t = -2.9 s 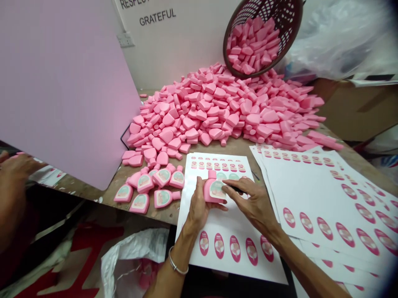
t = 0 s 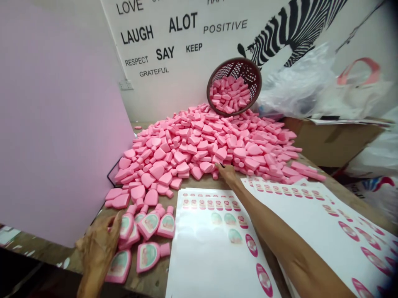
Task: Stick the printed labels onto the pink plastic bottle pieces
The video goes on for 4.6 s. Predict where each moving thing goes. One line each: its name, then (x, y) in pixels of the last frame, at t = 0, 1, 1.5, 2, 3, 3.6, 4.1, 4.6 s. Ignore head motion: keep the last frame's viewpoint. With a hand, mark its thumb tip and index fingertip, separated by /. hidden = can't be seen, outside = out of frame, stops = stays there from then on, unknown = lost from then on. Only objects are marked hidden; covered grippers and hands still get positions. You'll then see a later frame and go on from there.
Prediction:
pink plastic bottle: (127, 224) (123, 234) stops
pink plastic bottle: hidden (230, 238) (227, 236) (226, 235) (224, 243) (223, 244) (222, 251) (152, 234)
black tweezers: hidden (247, 232) (250, 234) (254, 237) (249, 245) (247, 245) (244, 227) (253, 229)
pale green label: (125, 226) (115, 227) stops
pale green label: (235, 237) (235, 237) (235, 237) (239, 239) (225, 246) (224, 247) (224, 255) (158, 237)
left hand: (119, 216)/(117, 219) (237, 232)/(235, 237) (232, 229)/(232, 231) (231, 228)/(232, 229) (208, 227)/(232, 234) (228, 247)/(229, 236) (231, 255)/(230, 240) (156, 230)/(156, 226)

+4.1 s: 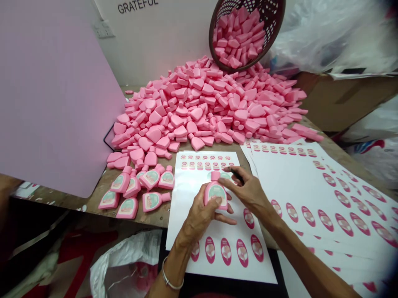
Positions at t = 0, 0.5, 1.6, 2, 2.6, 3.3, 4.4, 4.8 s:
pink plastic bottle: (215, 193) (153, 184) (123, 175) stops
pink plastic bottle: hidden hidden (209, 189) (219, 183) (220, 183) (219, 183) (217, 186) (217, 187)
black tweezers: (237, 175) (244, 179) (241, 182) (236, 173) (240, 173) (237, 174) (240, 186) (239, 187)
pale green label: (216, 195) (158, 186) hidden hidden hidden hidden hidden hidden
pale green label: (226, 175) (226, 175) (226, 175) (226, 175) (226, 175) (226, 176) (220, 188) (219, 188)
left hand: (223, 194)/(223, 185) (155, 180)/(156, 178) (213, 180)/(211, 182) (226, 174)/(225, 177) (225, 173)/(223, 179) (225, 173)/(223, 179) (202, 172)/(223, 177) (201, 173)/(224, 177)
right hand: (220, 180)/(224, 171) (231, 179)/(235, 170) (229, 183)/(228, 180) (235, 172)/(235, 173) (237, 172)/(236, 174) (233, 175)/(236, 175) (227, 185)/(224, 181) (225, 186)/(223, 181)

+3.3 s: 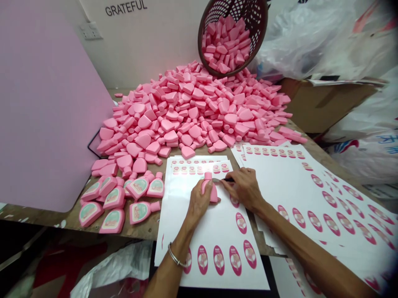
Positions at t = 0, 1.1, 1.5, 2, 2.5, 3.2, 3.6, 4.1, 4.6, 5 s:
pink plastic bottle: (210, 189) (208, 193) (208, 193) (207, 193) (206, 193) (174, 200) (137, 191) (171, 196) stops
pink plastic bottle: hidden hidden hidden hidden hidden hidden (216, 147) (209, 156) (197, 186) (196, 186)
black tweezers: (228, 180) (229, 194) (227, 195) (227, 194) (238, 178) (238, 173) (231, 166) (223, 159) (220, 178) (217, 181)
pale green label: (216, 181) (210, 195) (209, 196) (208, 196) (206, 195) (176, 203) (139, 192) (170, 197) stops
left hand: (214, 179)/(214, 185) (191, 180)/(213, 185) (190, 181)/(213, 184) (192, 180)/(213, 186) (213, 200)/(215, 194) (174, 193)/(176, 194) (132, 181)/(126, 178) (211, 193)/(205, 180) (201, 180)/(201, 184) (200, 181)/(200, 182)
right hand: (224, 180)/(227, 180) (215, 194)/(213, 189) (213, 195)/(212, 189) (213, 194)/(212, 189) (223, 183)/(228, 165) (225, 174)/(229, 165) (213, 151)/(221, 142) (210, 164)/(218, 163) (218, 176)/(218, 179) (214, 179)/(215, 181)

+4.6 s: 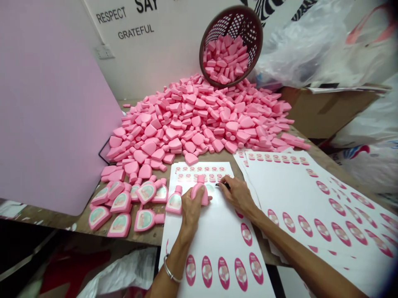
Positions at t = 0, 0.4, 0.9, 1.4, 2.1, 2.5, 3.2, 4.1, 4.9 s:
pink plastic bottle: (200, 191) (199, 191) (199, 190) (197, 190) (199, 195) (199, 195) (201, 196) (132, 190) (123, 197)
black tweezers: (223, 184) (220, 186) (222, 182) (232, 177) (223, 194) (223, 193) (230, 178) (239, 147) hidden
pale green label: (210, 188) (210, 188) (208, 187) (214, 177) (199, 197) (199, 196) (200, 198) (135, 191) (123, 197)
left hand: (204, 185)/(204, 189) (203, 186)/(203, 187) (202, 185)/(202, 186) (198, 184)/(202, 186) (186, 186)/(206, 185) (186, 185)/(206, 185) (206, 196)/(209, 192) (134, 184)/(131, 186) (195, 193)/(197, 195)
right hand: (221, 182)/(221, 184) (217, 185)/(218, 186) (217, 185)/(219, 183) (219, 178)/(222, 180) (208, 193)/(207, 187) (208, 193)/(207, 187) (216, 183)/(219, 168) (232, 151)/(238, 146) unknown

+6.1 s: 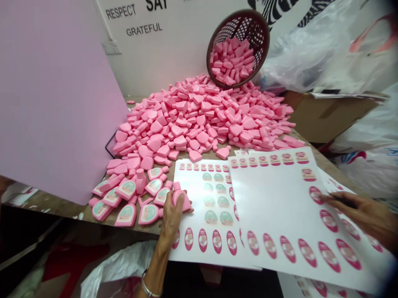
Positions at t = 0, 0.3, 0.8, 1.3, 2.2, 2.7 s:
pink plastic bottle: (181, 198) (196, 205) (219, 220) stops
black tweezers: (344, 199) (345, 199) (241, 213) (241, 216) (242, 212) (239, 211)
white sheet of printed labels: (291, 214) (303, 210) (299, 204) stops
left hand: (185, 192)/(183, 191) (200, 201)/(201, 200) (224, 214)/(223, 212) stops
right hand: (314, 198)/(320, 198) (322, 195)/(338, 196) (237, 214)/(237, 212) (236, 215)/(236, 217) (239, 211)/(239, 212) (237, 210)/(236, 212)

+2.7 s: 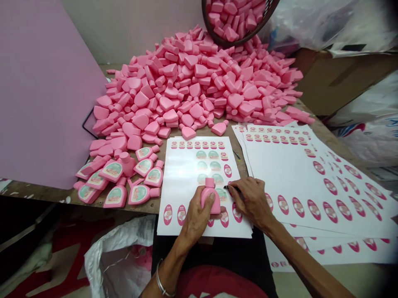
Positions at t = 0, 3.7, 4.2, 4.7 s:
pink plastic bottle: (211, 198) hidden hidden (120, 252)
pale green label: (221, 195) hidden hidden (139, 241)

